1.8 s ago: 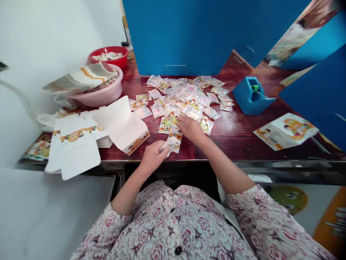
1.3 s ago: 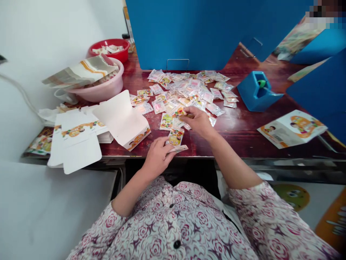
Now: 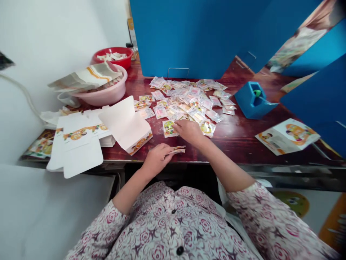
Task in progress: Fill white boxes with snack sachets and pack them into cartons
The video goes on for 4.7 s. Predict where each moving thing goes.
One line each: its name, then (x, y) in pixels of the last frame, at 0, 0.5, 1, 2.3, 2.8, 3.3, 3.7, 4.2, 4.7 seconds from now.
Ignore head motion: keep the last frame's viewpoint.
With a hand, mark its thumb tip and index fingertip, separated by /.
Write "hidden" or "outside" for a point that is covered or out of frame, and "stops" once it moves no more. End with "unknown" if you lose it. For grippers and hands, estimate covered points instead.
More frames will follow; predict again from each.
left hand: (173, 153)/(176, 152) (172, 152)/(172, 154) (172, 152)/(172, 139) (177, 154)/(180, 152) (177, 155)/(179, 147) (177, 155)/(179, 148) (175, 155)/(178, 150) (174, 154)/(180, 145) (174, 156)/(179, 148)
right hand: (172, 127)/(176, 130) (180, 131)/(175, 132) (180, 129)/(175, 122) (188, 130)/(185, 134) (215, 125)/(215, 119) (211, 130)/(209, 127) (187, 140)/(179, 134) (199, 129)/(189, 124) (200, 135)/(194, 129)

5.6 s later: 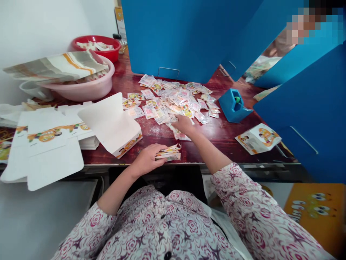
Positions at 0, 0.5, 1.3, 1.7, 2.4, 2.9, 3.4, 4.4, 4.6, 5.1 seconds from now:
left hand: (164, 158)/(169, 149) (165, 158)/(169, 151) (165, 157)/(170, 145) (164, 158)/(171, 149) (165, 158)/(172, 149) (164, 155)/(161, 133) (164, 157)/(168, 141) (164, 157)/(168, 142) (164, 157)/(168, 142) (163, 156)/(164, 137)
right hand: (175, 123)/(175, 119) (166, 143)/(161, 138) (182, 137)/(180, 134) (199, 116)/(198, 117) (181, 129)/(180, 124) (167, 140)/(163, 142) (159, 113)/(163, 110) (165, 124)/(162, 119) (166, 132)/(162, 125) (162, 136)/(164, 142)

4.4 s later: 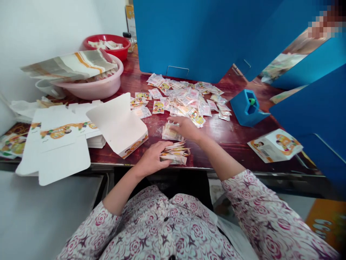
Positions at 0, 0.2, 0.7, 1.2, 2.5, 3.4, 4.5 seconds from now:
white snack box with lid: (122, 129) (122, 129) (122, 129) (122, 129) (122, 129) (121, 133) (116, 136)
stack of snack sachets: (176, 153) (176, 153) (174, 152) (175, 151) (171, 146) (173, 138) (118, 141)
left hand: (170, 160)/(175, 145) (169, 160)/(175, 145) (169, 159)/(170, 140) (170, 159)/(172, 140) (172, 159)/(167, 130) (109, 127)/(91, 109) (99, 135)/(98, 126)
right hand: (172, 126)/(168, 120) (172, 134)/(168, 127) (169, 139)/(170, 144) (176, 128)/(176, 125) (171, 161)/(163, 137) (168, 147)/(170, 136) (110, 144)/(118, 148)

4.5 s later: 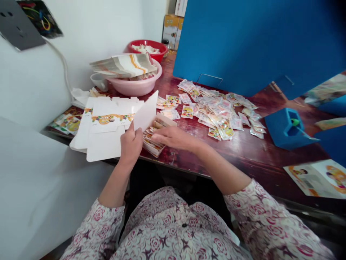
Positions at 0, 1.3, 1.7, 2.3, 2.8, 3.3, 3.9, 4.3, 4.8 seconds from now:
stack of snack sachets: hidden hidden (204, 152) (202, 161) (196, 166) (199, 159) (195, 163) (194, 159) (197, 162)
left hand: (139, 127)/(138, 119) (197, 155)/(206, 152) (197, 150)/(200, 147) (197, 160)/(199, 161) (188, 164)/(193, 166) (190, 159)/(194, 158) (188, 159)/(189, 161) (189, 160)/(193, 149) (193, 161)/(195, 162)
right hand: (152, 137)/(154, 142) (198, 142)/(193, 135) (209, 155)/(204, 146) (210, 144)/(209, 140) (198, 157)/(192, 146) (201, 158)/(195, 154) (193, 157)/(192, 164) (197, 138)/(195, 133) (198, 152)/(194, 153)

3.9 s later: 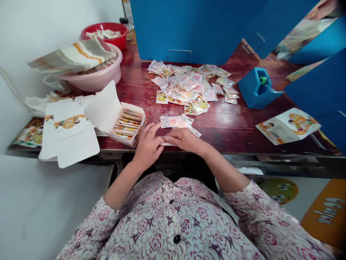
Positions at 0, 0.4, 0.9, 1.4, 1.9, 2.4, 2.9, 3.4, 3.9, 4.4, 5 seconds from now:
stack of snack sachets: (168, 143) (168, 140) (170, 141) (171, 142) (171, 143) (176, 145) (177, 137) stops
left hand: (161, 141)/(162, 143) (163, 142)/(165, 131) (166, 141)/(168, 142) (166, 144)/(168, 135) (167, 144)/(170, 142) (171, 146)/(173, 147) (171, 139)/(174, 139) (171, 140)/(173, 135) (171, 138)/(173, 134) (171, 139)/(171, 140) (171, 141)/(176, 134)
right hand: (164, 138)/(167, 145) (171, 119)/(169, 115) (168, 133)/(166, 134) (183, 122)/(181, 122) (190, 138)/(183, 134) (182, 126)/(180, 121) (191, 107)/(189, 105) (210, 106)/(211, 99) (175, 128)/(174, 136) (201, 100)/(197, 96) (192, 108)/(194, 111)

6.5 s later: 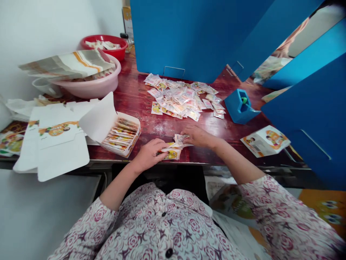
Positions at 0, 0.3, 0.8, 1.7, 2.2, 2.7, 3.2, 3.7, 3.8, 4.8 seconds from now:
left hand: (166, 153)/(170, 147) (166, 152)/(169, 147) (165, 150)/(166, 141) (165, 151)/(169, 141) (165, 151)/(168, 141) (166, 151)/(169, 142) (165, 150)/(166, 139) stops
right hand: (182, 141)/(179, 138) (182, 131)/(178, 128) (165, 138)/(164, 142) (189, 116)/(186, 117) unknown

